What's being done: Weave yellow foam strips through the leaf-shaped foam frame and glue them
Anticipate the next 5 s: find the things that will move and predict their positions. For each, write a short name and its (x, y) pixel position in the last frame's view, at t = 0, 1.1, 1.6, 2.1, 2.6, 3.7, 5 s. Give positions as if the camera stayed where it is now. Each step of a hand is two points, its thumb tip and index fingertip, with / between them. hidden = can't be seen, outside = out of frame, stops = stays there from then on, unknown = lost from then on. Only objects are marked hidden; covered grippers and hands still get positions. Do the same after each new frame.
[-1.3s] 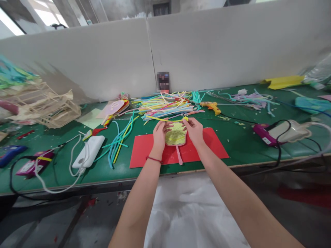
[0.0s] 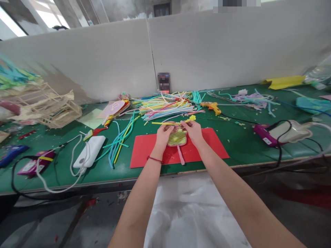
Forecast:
yellow foam strip: (175, 124) (176, 124) (176, 125) (178, 124) (178, 123) (178, 126) (176, 117)
left hand: (174, 125)/(174, 123) (170, 124)/(170, 122) (171, 123)/(173, 124) (171, 127)/(176, 120) (175, 126)/(179, 121) (176, 128)/(179, 128) (167, 122)/(167, 125)
right hand: (181, 121)/(181, 124) (180, 124)/(181, 125) (181, 121)/(182, 125) (178, 124)/(179, 128) (178, 125)/(178, 129) (180, 124)/(178, 126) (186, 118)/(183, 118)

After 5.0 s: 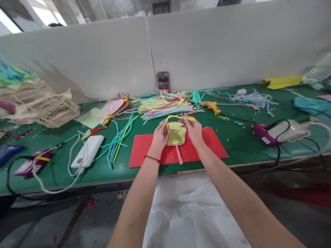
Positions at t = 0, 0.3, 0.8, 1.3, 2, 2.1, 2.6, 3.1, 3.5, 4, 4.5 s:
yellow foam strip: (176, 116) (171, 117) (172, 117) (178, 124) (178, 125) stops
left hand: (166, 122)/(166, 124) (161, 122)/(161, 125) (162, 123)/(162, 125) (177, 130)/(177, 131) (176, 131)/(176, 131) (175, 131)/(177, 130) (170, 127)/(172, 130) (171, 128)/(172, 132) (171, 129)/(172, 133) (174, 129)/(172, 132) (173, 130)/(172, 133)
right hand: (185, 118)/(182, 117) (179, 123)/(180, 117) (182, 121)/(180, 118) (180, 121)/(180, 125) (177, 124)/(179, 126) (177, 124)/(179, 126) (177, 125)/(178, 127) (177, 125)/(178, 128) (176, 126)/(179, 129) (177, 125)/(179, 128) (179, 123)/(180, 127)

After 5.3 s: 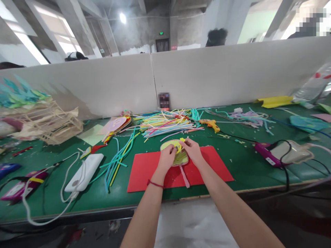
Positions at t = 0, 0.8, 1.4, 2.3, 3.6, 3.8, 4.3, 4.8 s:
yellow foam strip: (179, 145) (182, 140) (179, 142) (183, 144) (173, 135) (174, 138) (174, 138) (174, 144)
left hand: (176, 148)/(174, 153) (177, 148)/(176, 146) (176, 145)/(176, 146) (175, 144)/(179, 148) (175, 145)/(173, 147) (173, 146)/(174, 149) (172, 146)/(173, 146) (168, 144)/(171, 143)

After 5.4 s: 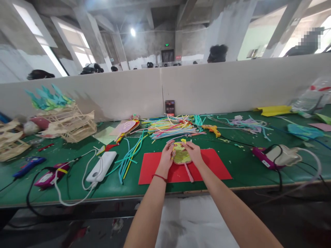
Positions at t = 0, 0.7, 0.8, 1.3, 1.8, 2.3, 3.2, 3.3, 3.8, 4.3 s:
yellow foam strip: (180, 143) (182, 145) (183, 144) (185, 142) (185, 142) (186, 142) (187, 141) (189, 140) (187, 153) (188, 154)
left hand: (174, 144)/(174, 141) (180, 147)/(178, 144) (180, 147)/(179, 144) (183, 151)/(180, 141) (181, 150)/(182, 150) (182, 151)/(182, 152) (184, 153)/(183, 154) (183, 151)/(183, 154) (184, 152)/(184, 154) (185, 154)/(184, 154)
right hand: (182, 144)/(181, 145) (180, 147)/(180, 149) (181, 147)/(180, 150) (184, 145)/(185, 151) (183, 146)/(184, 152) (185, 145)/(186, 151) stops

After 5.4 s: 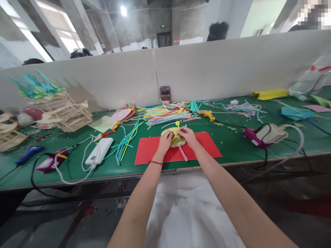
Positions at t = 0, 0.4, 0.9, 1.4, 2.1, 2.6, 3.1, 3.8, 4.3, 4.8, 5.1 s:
yellow foam strip: (177, 129) (178, 128) (177, 128) (177, 127) (177, 128) (177, 128) (178, 128) (180, 136) (180, 136) (177, 130) (177, 131)
left hand: (172, 133)/(173, 138) (175, 134)/(175, 136) (177, 137)/(175, 138) (177, 137)/(176, 138) (177, 136)/(177, 138) (173, 134)/(176, 134) (175, 135)/(177, 133) (179, 139)/(180, 139) (178, 140)/(179, 141) (177, 136)/(179, 136) (175, 136)/(176, 139)

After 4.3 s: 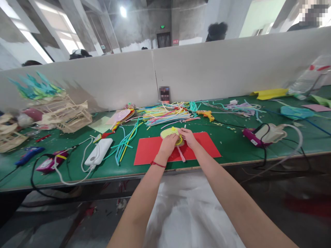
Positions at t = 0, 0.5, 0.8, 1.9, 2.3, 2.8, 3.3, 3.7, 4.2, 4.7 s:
yellow foam strip: (179, 136) (176, 130) stops
left hand: (178, 140)/(178, 140) (176, 135)/(178, 135) (175, 136)/(176, 139) (173, 134)/(174, 139) (173, 135)/(174, 139) (171, 133)/(173, 138) (168, 130)/(168, 128) (172, 135)/(173, 134) (170, 132)/(170, 132) (168, 131)/(170, 132)
right hand: (177, 131)/(182, 135) (178, 129)/(180, 133) (177, 130)/(179, 133) (180, 128)/(182, 130) (178, 129)/(183, 130) (176, 130)/(179, 133) (179, 127)/(179, 129) (174, 133)/(175, 133) stops

